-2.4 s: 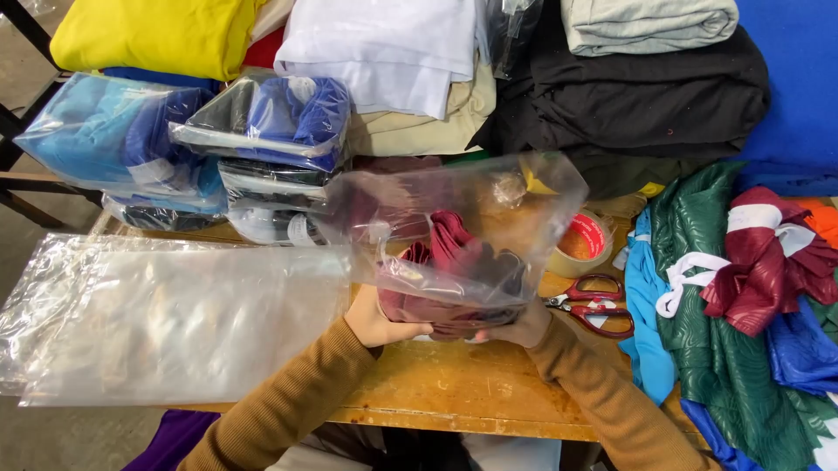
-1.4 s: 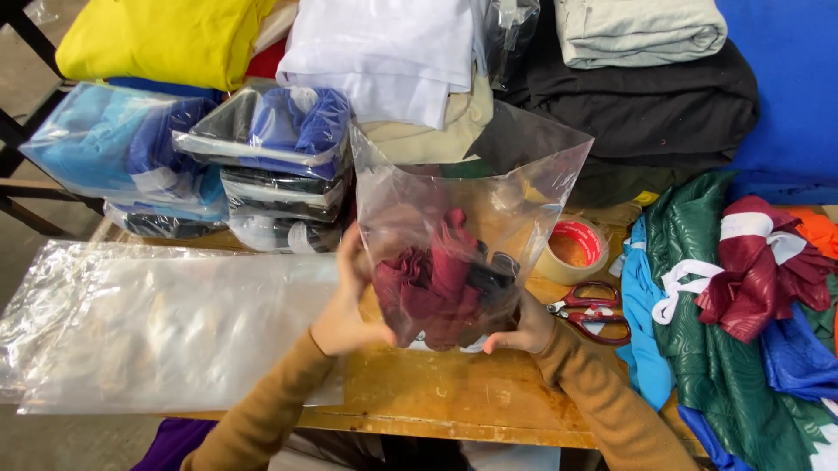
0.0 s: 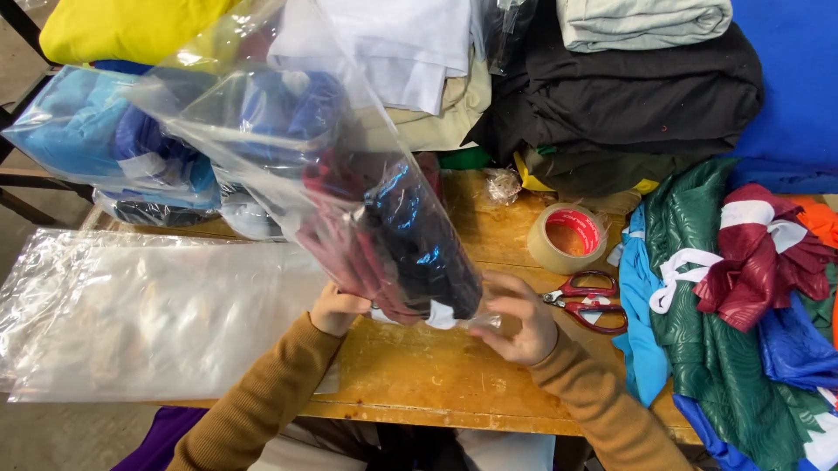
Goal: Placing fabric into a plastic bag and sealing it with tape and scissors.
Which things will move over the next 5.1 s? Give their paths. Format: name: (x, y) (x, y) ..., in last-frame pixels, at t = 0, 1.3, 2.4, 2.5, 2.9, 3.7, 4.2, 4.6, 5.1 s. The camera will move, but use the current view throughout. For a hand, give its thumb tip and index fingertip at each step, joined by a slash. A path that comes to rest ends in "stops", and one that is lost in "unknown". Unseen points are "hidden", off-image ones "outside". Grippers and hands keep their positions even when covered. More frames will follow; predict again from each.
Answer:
clear plastic bag with maroon and black fabric: (347, 196) (351, 207) (507, 221) (505, 205) (497, 168) (516, 168) (500, 151) (522, 169) (519, 161)
left hand: (371, 307)/(370, 300) (348, 313)/(353, 283) (455, 213)/(478, 211) (458, 214)/(464, 195) (453, 308)/(448, 277) (455, 296)/(469, 284) (438, 279)/(470, 270) (461, 273)/(450, 235) (462, 263)/(455, 218)
right hand: (469, 331)/(487, 302) (480, 345)/(475, 338) (476, 350)/(470, 361) (466, 341)/(468, 339) (486, 296)/(482, 294) (477, 292)/(468, 284) (469, 287)/(466, 283) (477, 299)/(466, 287) (477, 299)/(466, 290)

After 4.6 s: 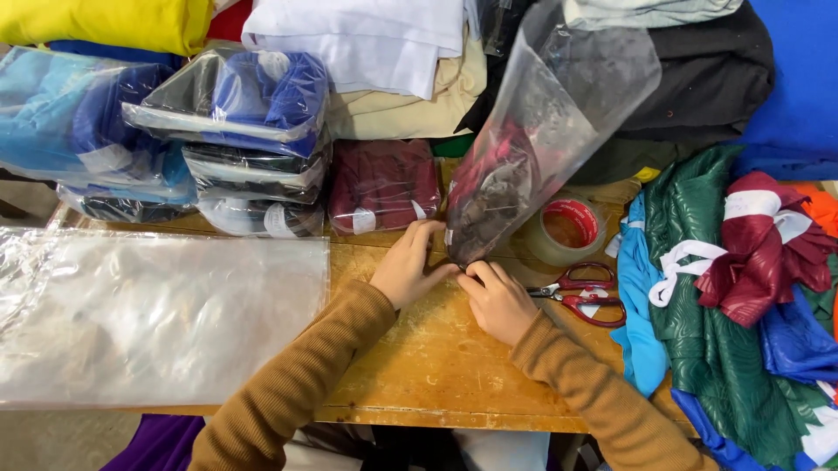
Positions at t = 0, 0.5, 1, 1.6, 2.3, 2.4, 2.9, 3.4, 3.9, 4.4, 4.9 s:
clear plastic bag with maroon and black fabric: (517, 157) (514, 148) (516, 148) (513, 148) (516, 151) (522, 161) (494, 148) (507, 150) (498, 146) (488, 146) (484, 147)
left hand: (455, 268)/(443, 228) (456, 256)/(448, 210) (443, 254)/(439, 208) (437, 267)/(436, 264) (435, 274)/(434, 272) (439, 284)/(441, 281) (460, 291)/(444, 278) (456, 284)/(450, 283) (458, 279)/(451, 284) (453, 278)/(447, 279) (461, 264)/(447, 229)
right hand: (471, 293)/(460, 281) (471, 293)/(460, 284) (472, 297)/(460, 275) (477, 289)/(461, 263) (486, 267)/(489, 250) (472, 268)/(510, 219) (464, 263)/(493, 208) (471, 271)/(500, 214) (469, 276)/(504, 229) (463, 272)/(483, 251) (463, 264)/(490, 242)

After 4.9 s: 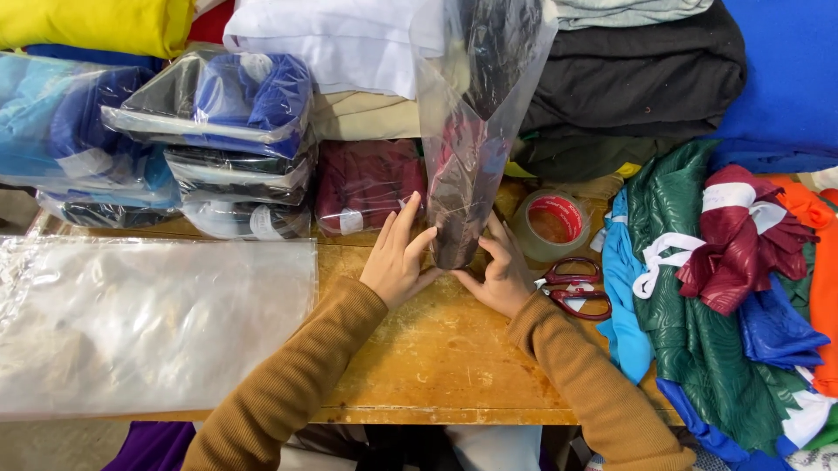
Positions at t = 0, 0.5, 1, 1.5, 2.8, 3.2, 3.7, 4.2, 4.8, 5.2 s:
left hand: (449, 263)/(434, 229) (440, 264)/(440, 232) (443, 265)/(441, 233) (451, 269)/(446, 233) (438, 252)/(472, 251) stops
right hand: (452, 263)/(477, 241) (450, 268)/(482, 222) (450, 268)/(481, 221) (449, 266)/(479, 223) (474, 280)/(474, 271) (474, 278)/(469, 271) (474, 277)/(470, 271) (466, 267)/(484, 264) (471, 264)/(484, 259) (461, 272)/(472, 256)

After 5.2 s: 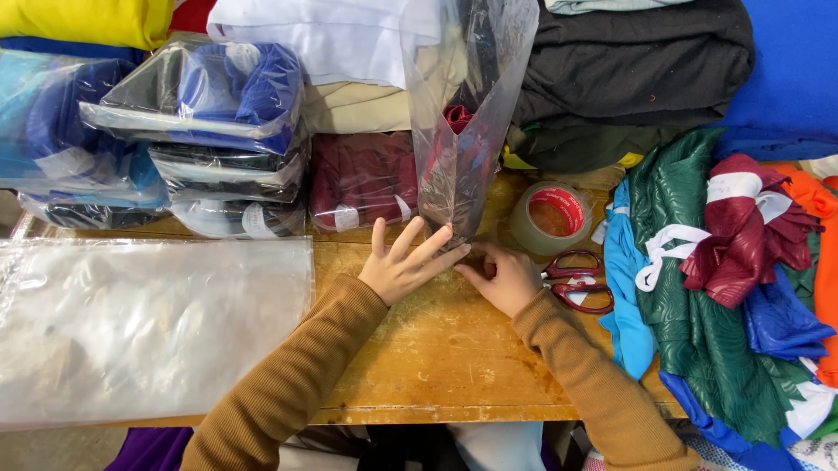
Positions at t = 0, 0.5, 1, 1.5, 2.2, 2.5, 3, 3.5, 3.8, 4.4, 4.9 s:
clear plastic bag with maroon and black fabric: (465, 131) (461, 133) (459, 133) (489, 141) (470, 136) (469, 128) (473, 130) (474, 129) (472, 128) (477, 128) (479, 129)
left hand: (436, 248)/(469, 244) (438, 248)/(466, 245) (441, 251)/(467, 245) (441, 256)/(454, 252) (436, 248)/(464, 244) stops
right hand: (460, 267)/(471, 250) (464, 261)/(468, 262) (461, 263)/(469, 261) (478, 258)/(476, 246) (573, 200)/(586, 185) (566, 191)/(567, 183) (557, 200)/(558, 208) (563, 203)/(558, 214) (562, 208)/(559, 215) (461, 282)/(467, 290) (445, 274)/(457, 278)

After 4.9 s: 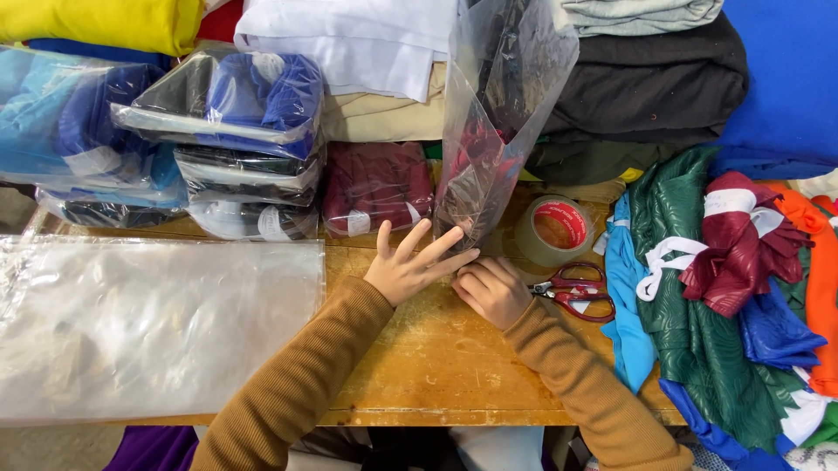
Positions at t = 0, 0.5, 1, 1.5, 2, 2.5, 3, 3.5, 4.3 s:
clear plastic bag with maroon and black fabric: (490, 141) (494, 142) (494, 142) (496, 142) (508, 144) (514, 147) (491, 147) (493, 145) (522, 170)
left hand: (433, 252)/(479, 249) (438, 252)/(477, 247) (441, 253)/(478, 246) (446, 262)/(470, 246) (449, 257)/(471, 245) (455, 263)/(476, 252) (457, 270)/(433, 203) (459, 260)/(435, 203) (446, 275)/(448, 223)
right hand: (453, 280)/(464, 284) (445, 287)/(457, 290) (445, 278)/(457, 282) (459, 264)/(458, 268) (452, 266)/(464, 255) (455, 261)/(516, 219) (462, 259)/(499, 214) (460, 264)/(494, 217) (453, 269)/(519, 229)

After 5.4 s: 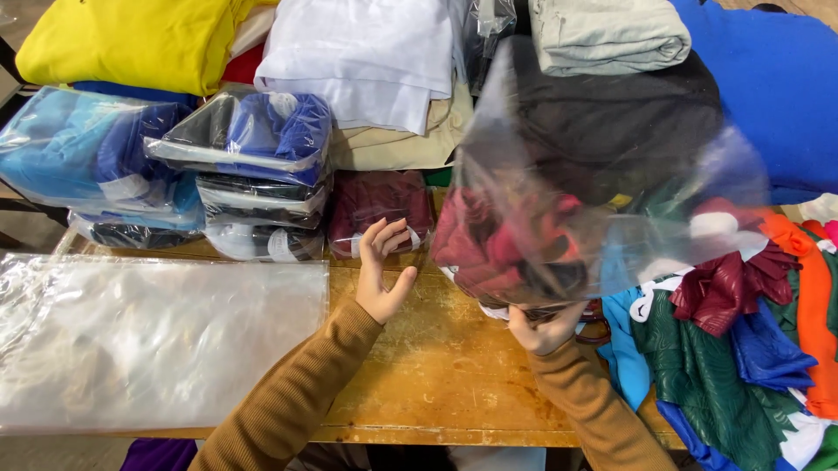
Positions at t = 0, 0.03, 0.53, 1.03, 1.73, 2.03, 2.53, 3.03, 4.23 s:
clear plastic bag with maroon and black fabric: (557, 209) (562, 212) (467, 246) (441, 210) (478, 191) (482, 194) (475, 193) (471, 191) (519, 202)
left hand: (414, 267)/(382, 219) (411, 266)/(380, 219) (423, 319)/(428, 256) (428, 281)/(392, 247) (454, 303)/(432, 237) (445, 312)/(435, 236) (435, 310)/(436, 233) (462, 310)/(439, 235) (430, 286)/(434, 257)
right hand: (510, 307)/(577, 266) (514, 306)/(587, 262) (490, 322)/(531, 256) (473, 283)/(486, 259) (458, 328)/(448, 318) (465, 331)/(447, 319) (479, 326)/(467, 326) (483, 299)/(478, 305) (491, 289)/(520, 245)

